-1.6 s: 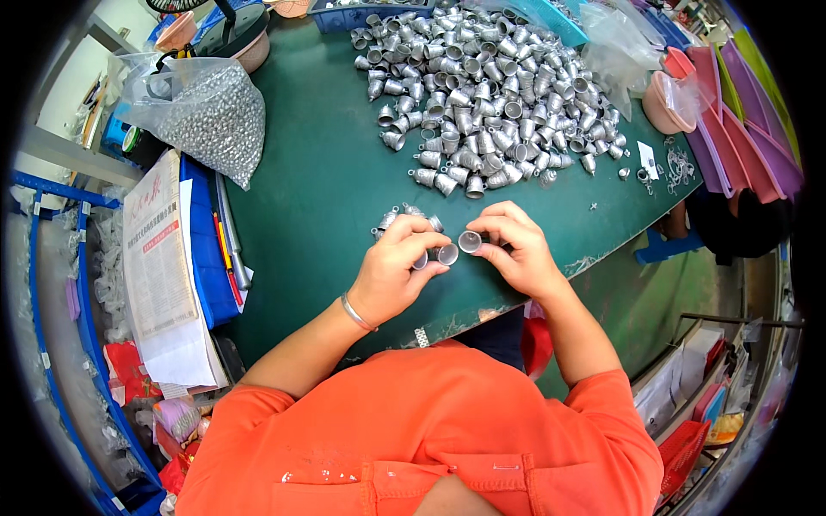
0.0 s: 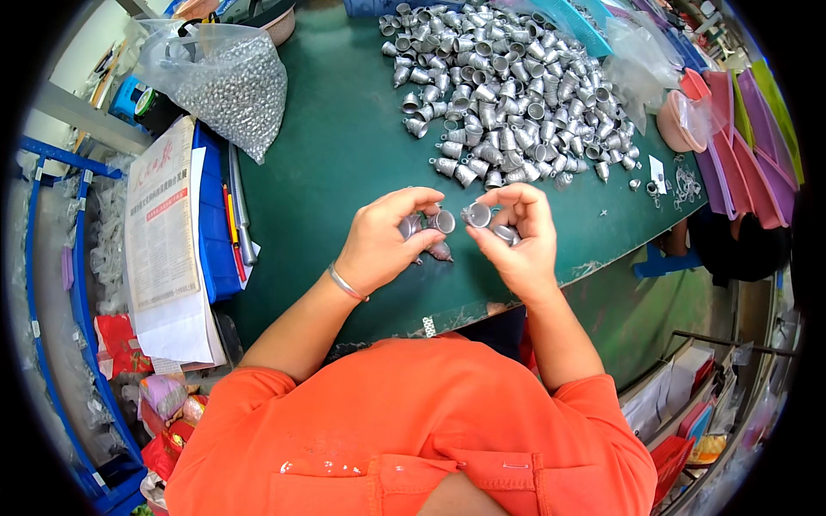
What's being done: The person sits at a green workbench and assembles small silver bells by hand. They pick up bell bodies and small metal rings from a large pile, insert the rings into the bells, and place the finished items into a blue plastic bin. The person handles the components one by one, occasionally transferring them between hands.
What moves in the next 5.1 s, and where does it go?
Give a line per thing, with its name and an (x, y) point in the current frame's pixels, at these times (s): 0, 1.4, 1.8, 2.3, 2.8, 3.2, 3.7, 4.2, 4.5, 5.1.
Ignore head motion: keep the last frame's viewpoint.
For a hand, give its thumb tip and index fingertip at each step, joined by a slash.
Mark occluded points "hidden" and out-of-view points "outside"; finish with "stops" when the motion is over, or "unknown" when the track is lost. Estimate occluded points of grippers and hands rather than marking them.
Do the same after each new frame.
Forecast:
bunch of silver bells: (490, 223) (479, 271) (473, 216) (452, 205) (462, 241) (466, 247) (442, 261) (457, 254) (582, 312) hidden
pair of silver bells: (427, 224) (412, 259) (401, 249) (383, 251) (384, 258) (387, 249) (394, 243) hidden hidden hidden
left hand: (435, 233)/(437, 203) (408, 269)/(416, 246) (403, 257)/(402, 234) (368, 223)/(390, 222) (367, 220)/(396, 229) (374, 219)/(407, 222) (403, 238)/(398, 230) (409, 242)/(399, 221) (412, 230)/(410, 190) (399, 268)/(398, 218)
right hand: (473, 228)/(497, 196) (494, 246)/(454, 237) (455, 226)/(450, 211) (441, 219)/(441, 189) (471, 208)/(449, 208) (480, 215)/(462, 200) (446, 217)/(425, 222) (486, 217)/(454, 213) (609, 297)/(596, 285) (569, 291)/(569, 285)

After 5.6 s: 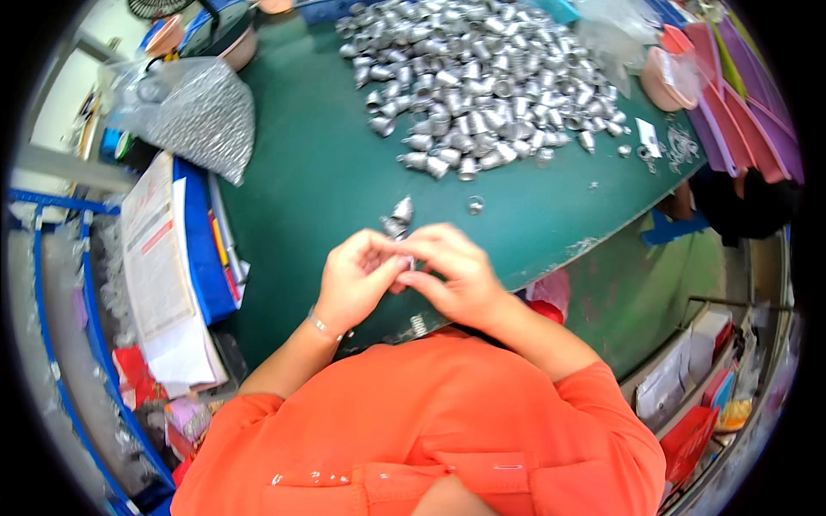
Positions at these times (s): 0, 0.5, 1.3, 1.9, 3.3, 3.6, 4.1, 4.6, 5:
silver bell: (408, 263) (582, 195) (558, 76) hidden hidden hidden hidden hidden hidden
silver bell: (394, 227) (390, 231) (372, 241) (385, 241) (317, 264) (338, 260) (383, 250) (376, 251) (358, 235)
silver bell: (403, 209) (403, 209) (403, 209) (416, 225) hidden hidden hidden hidden hidden
left hand: (402, 259)/(397, 254) (397, 246)/(395, 209) (381, 247)/(371, 234) (391, 250)/(378, 229) (312, 235)/(327, 243) (336, 231)/(349, 240) (372, 241)/(380, 230) (366, 245)/(369, 239) (331, 223)/(356, 216)
right hand: (411, 268)/(403, 246) (583, 192)/(595, 180) (566, 71)/(562, 66) (435, 222)/(408, 216) (398, 269)/(393, 261) (482, 218)/(484, 211) (510, 175)/(507, 171) (495, 1)/(491, 2) (376, 63)/(361, 54)

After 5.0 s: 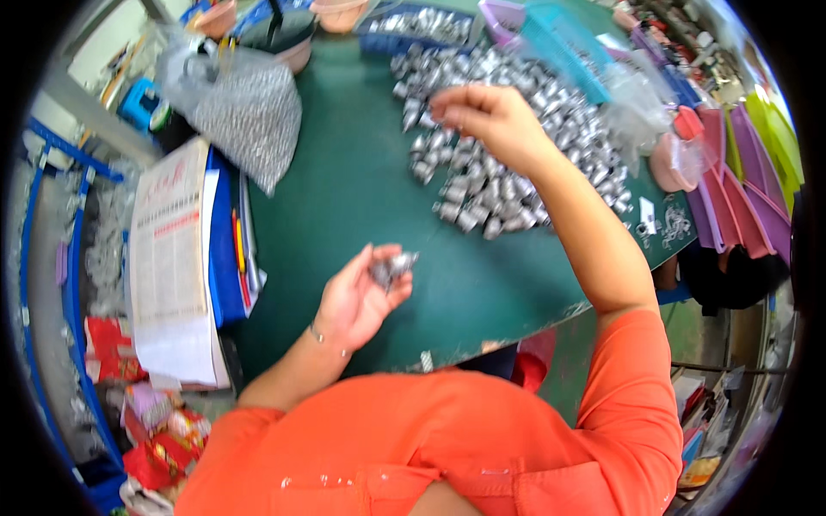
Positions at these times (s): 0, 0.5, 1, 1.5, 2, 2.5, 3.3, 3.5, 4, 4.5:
silver bell: (391, 268) (421, 280) (426, 279) (405, 313) stops
silver bell: hidden (448, 275) (499, 261) (412, 295) stops
silver bell: (492, 228) (492, 228) (492, 228) (486, 238) (479, 249) (488, 265) (577, 201) (659, 122) hidden hidden
silver bell: hidden (473, 220) (473, 220) (473, 220) (473, 220) (473, 220) (473, 220) (473, 220) (474, 217) (479, 251)
left hand: (369, 252)/(394, 251) (428, 290)/(424, 256) (416, 282)/(422, 256) (409, 274)/(425, 285) (409, 279)/(425, 287) stops
right hand: (450, 116)/(436, 103) (446, 289)/(451, 264) (514, 258)/(484, 245) (476, 241)/(484, 226) (473, 264)/(468, 239) (504, 245)/(483, 266) (583, 200)/(580, 196) (662, 124)/(658, 118) (475, 227)/(480, 212) (493, 234)/(477, 234)

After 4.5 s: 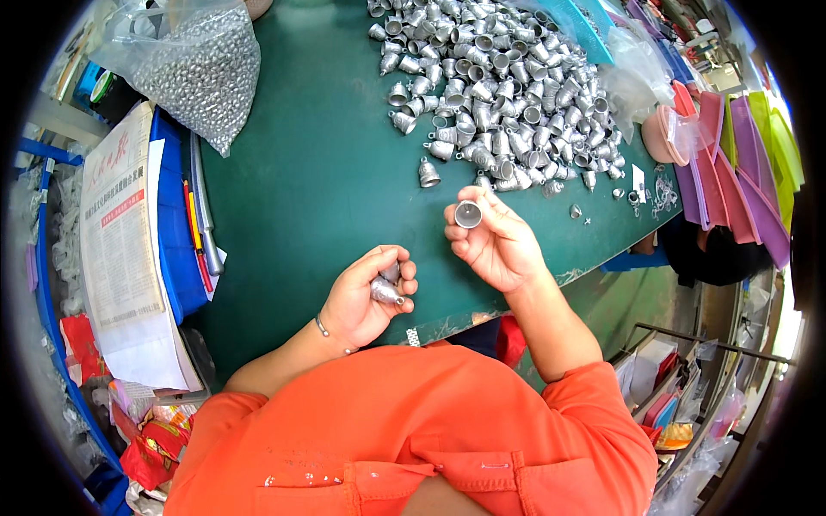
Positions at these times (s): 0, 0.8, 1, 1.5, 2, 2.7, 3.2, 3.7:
silver bell: (429, 173) (431, 185) (433, 213) (511, 223) (479, 221) hidden hidden hidden
silver bell: hidden hidden hidden (484, 187) (484, 187) (484, 187) (488, 199) (507, 217)
right hand: (484, 195)/(466, 195) (440, 196)/(431, 175) (435, 223)/(435, 198) (524, 217)/(497, 177) (457, 237)/(488, 176) (518, 176)/(507, 185) (481, 205)/(487, 176) (527, 217)/(509, 190)

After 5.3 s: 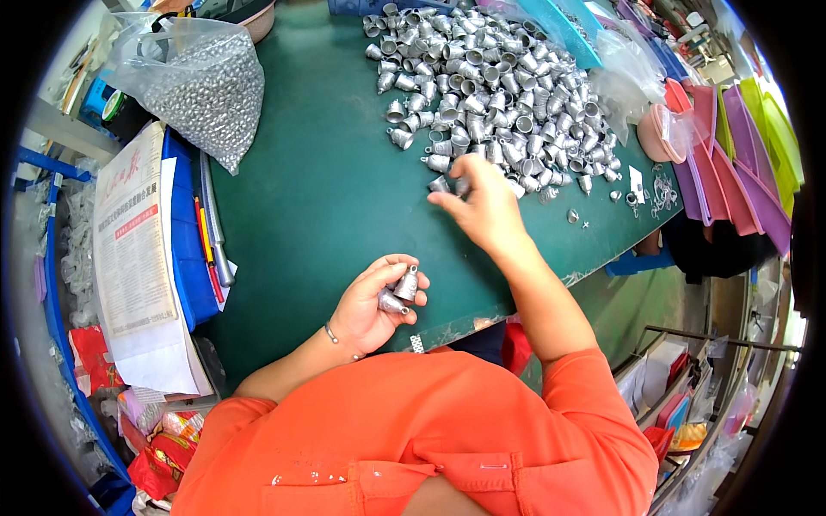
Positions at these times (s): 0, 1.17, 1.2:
handful of silver bells: (462, 187) (542, 307) (555, 313)
left hand: (396, 264)/(410, 262) (536, 348)/(535, 338) (557, 373)/(554, 369)
right hand: (447, 200)/(458, 182) (572, 288)/(559, 282) (584, 298)/(571, 290)

